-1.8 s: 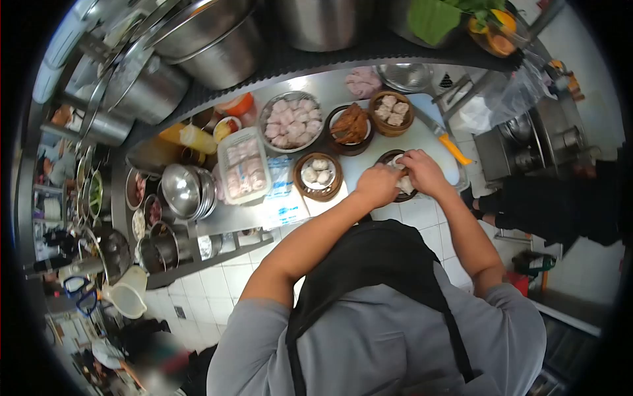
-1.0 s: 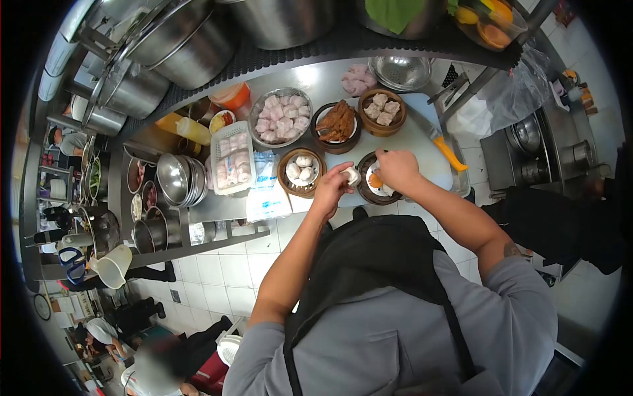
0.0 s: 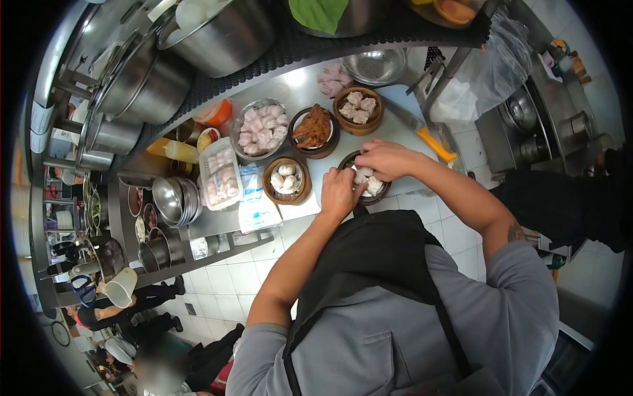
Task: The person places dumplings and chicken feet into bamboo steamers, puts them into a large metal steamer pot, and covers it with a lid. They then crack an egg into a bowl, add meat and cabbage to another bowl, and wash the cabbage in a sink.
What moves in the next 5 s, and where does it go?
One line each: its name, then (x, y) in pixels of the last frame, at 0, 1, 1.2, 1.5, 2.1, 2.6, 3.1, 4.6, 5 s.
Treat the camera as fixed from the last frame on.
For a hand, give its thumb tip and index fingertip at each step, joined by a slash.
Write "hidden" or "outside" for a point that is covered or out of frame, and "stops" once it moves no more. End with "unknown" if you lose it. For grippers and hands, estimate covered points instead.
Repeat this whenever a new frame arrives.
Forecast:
dark bamboo steamer of white dumplings: (364, 178) (364, 178) (364, 178) (364, 178) (362, 176) (365, 177) (345, 175) (283, 187) (283, 188)
light bamboo steamer of siomai: (358, 110) (358, 110) (358, 110) (358, 110) (358, 110) (358, 110) (358, 110) (364, 122) (359, 141)
white dumpling: (358, 178) (360, 180) (360, 180) (359, 181) (358, 179) (348, 179) (338, 179) hidden hidden
white dumpling: (366, 170) (368, 170) (368, 170) (368, 170) (368, 170) (369, 169) (348, 166) hidden hidden
white dumpling: (374, 185) (382, 178) (375, 184) (373, 181) (373, 183) (373, 183) (354, 180) hidden hidden
left hand: (363, 187)/(353, 173) (357, 187)/(366, 162) (357, 187)/(367, 162) (357, 188)/(366, 163) (332, 183)/(326, 170) (368, 172)/(368, 163) (306, 186)/(302, 181) (260, 203)/(264, 202) (264, 211)/(272, 207)
right hand: (377, 174)/(365, 167) (383, 187)/(384, 172) (376, 191)/(377, 177) (377, 189)/(376, 172) (385, 172)/(388, 161) (385, 170)/(386, 161) (367, 165)/(371, 158) (381, 127)/(391, 120) (338, 169)/(341, 157)

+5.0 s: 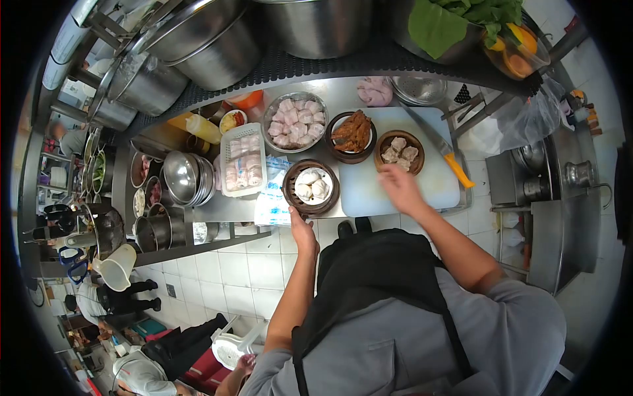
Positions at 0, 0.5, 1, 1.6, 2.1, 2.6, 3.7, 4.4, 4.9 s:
dark bamboo steamer of white dumplings: (311, 187) (309, 186) (384, 152) (410, 139) stops
light bamboo steamer of white dumplings: hidden hidden hidden (407, 165) (394, 157) hidden hidden hidden hidden
light bamboo steamer of siomai: (400, 154) (400, 154) (402, 163) (404, 174) (389, 169) hidden hidden hidden hidden
left hand: (290, 208)/(294, 204) (291, 208)/(295, 205) (347, 158)/(356, 157) (381, 137)/(378, 144) (369, 154)/(370, 153) (237, 199)/(238, 203) stops
right hand: (379, 179)/(381, 168) (318, 159)/(318, 166) (413, 132)/(395, 139) (433, 132)/(421, 135) (441, 136)/(426, 136) (275, 135)/(275, 129) (221, 114)/(221, 110) (279, 98)/(290, 90) (284, 110)/(287, 110)

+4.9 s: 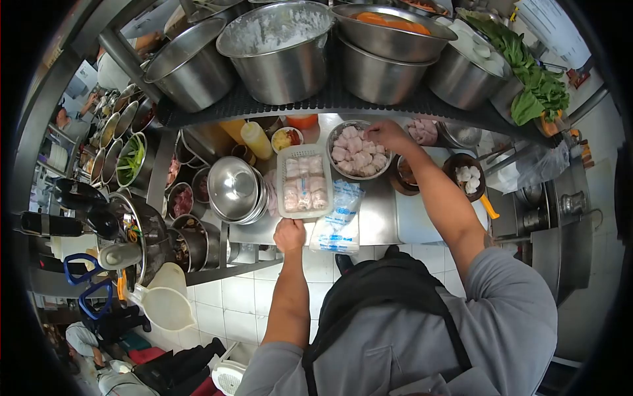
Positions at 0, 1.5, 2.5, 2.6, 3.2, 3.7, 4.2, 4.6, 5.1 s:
left hand: (296, 216)/(292, 223) (296, 217)/(293, 224) (296, 218)/(292, 223) (296, 219)/(293, 223) (297, 218)/(292, 222) (296, 218)/(293, 225) (325, 223)/(323, 221) (397, 174)/(386, 176) (398, 178)/(394, 176)
right hand: (367, 137)/(367, 137) (412, 159)/(411, 158) (291, 128)/(289, 115) (290, 128)/(290, 113) (290, 129)/(291, 127) (416, 160)/(416, 159) (433, 163)/(430, 159) (479, 212)/(479, 201) (515, 263)/(517, 259)

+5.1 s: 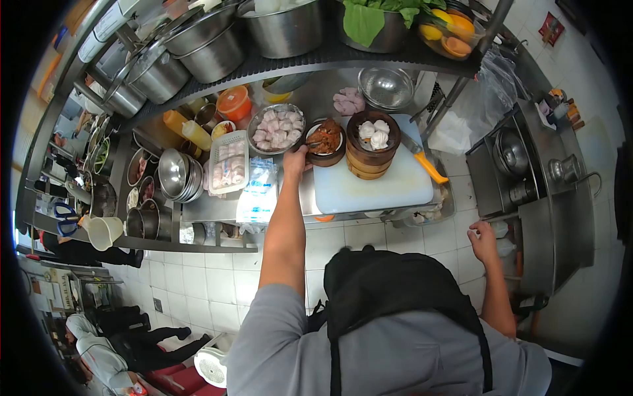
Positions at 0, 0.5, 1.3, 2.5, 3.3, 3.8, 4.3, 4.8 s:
dark bamboo steamer of white dumplings: (373, 135) (373, 135) (373, 135) (376, 160) (401, 181) (409, 190) (447, 208) (502, 149)
light bamboo steamer of white dumplings: (369, 161) (369, 161) (369, 161) (376, 188) (396, 193) (405, 200) (436, 215) (490, 162)
light bamboo steamer of siomai: (367, 172) (367, 172) (367, 172) (375, 196) (393, 198) (400, 205) (427, 224) (482, 177)
dark bamboo steamer of chicken feet: (324, 141) (312, 185) (420, 203) (433, 165) (457, 171) (479, 169) (499, 148) (513, 108)
left hand: (305, 147)/(306, 147) (292, 193)/(289, 191) (396, 211)/(390, 207) (337, 175)/(343, 167) (375, 215)/(369, 205) (385, 212)/(381, 198) (420, 212)/(412, 205) (477, 146)/(472, 146)
right hand: (470, 233)/(473, 229) (451, 227)/(452, 216) (441, 208)/(435, 189) (453, 165)/(444, 152) (473, 163)/(458, 153) (496, 163)/(481, 151) (514, 151)/(503, 140) (524, 111)/(516, 106)

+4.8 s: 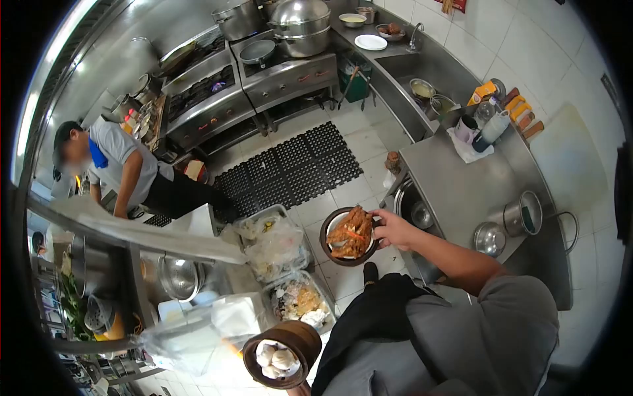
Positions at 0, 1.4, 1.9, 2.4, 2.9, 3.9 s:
dark bamboo steamer of white dumplings: (275, 358) (336, 25) (347, 25) (352, 21) stops
light bamboo steamer of white dumplings: (300, 341) (338, 39) (346, 38) stops
light bamboo steamer of siomai: (311, 339) (339, 42) (346, 40) stops
dark bamboo steamer of chicken feet: (350, 236) (394, 65) (394, 48) (392, 44) (390, 39) (352, 22)
domed steel steamer lid: (299, 14) (299, 14) (299, 14) (299, 14) (299, 14) outside
left hand: (268, 335)/(274, 324) (322, 32)/(331, 32) (333, 32)/(340, 34) (323, 72)/(326, 73) (301, 77)/(304, 74) outside
right hand: (373, 236)/(367, 217) (400, 60)/(405, 62) (396, 41)/(399, 44) (390, 34)/(395, 40) (386, 29)/(391, 33) (353, 16)/(358, 18)

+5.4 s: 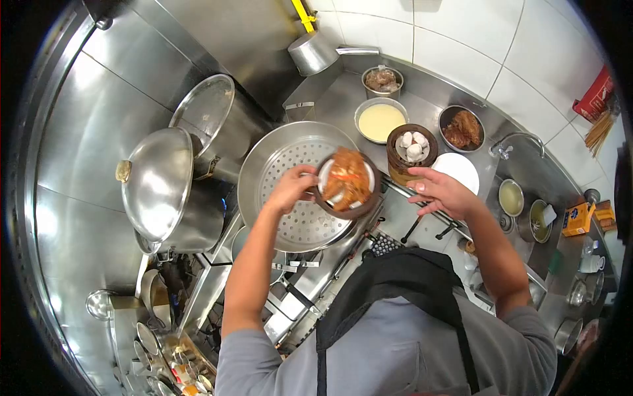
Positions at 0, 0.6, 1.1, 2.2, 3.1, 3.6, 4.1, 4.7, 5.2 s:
dark bamboo steamer of white dumplings: (412, 148) (412, 148) (411, 148) (293, 186) (266, 192) (262, 193) (320, 198) stops
light bamboo steamer of white dumplings: (405, 172) (405, 172) (408, 174) (304, 216) (281, 213) (283, 211) hidden hidden hidden
light bamboo steamer of siomai: (401, 180) (401, 180) (407, 182) (308, 224) (285, 218) (282, 203) stops
dark bamboo steamer of chicken feet: (347, 183) (300, 158) stops
left hand: (316, 177)/(318, 174) (285, 169)/(288, 174) (384, 161)/(380, 168) (263, 183)/(285, 184) (245, 180)/(249, 184) (240, 192)/(256, 189) (296, 196)/(313, 192) (247, 195)/(231, 176) (123, 161)/(117, 160)
right hand: (419, 185)/(411, 174) (465, 204)/(455, 202) (437, 126)/(427, 132) (319, 166)/(303, 173) (284, 181)/(284, 187) (267, 168)/(268, 180) (316, 169)/(316, 179) (328, 150)/(335, 153) (362, 252)/(363, 251)

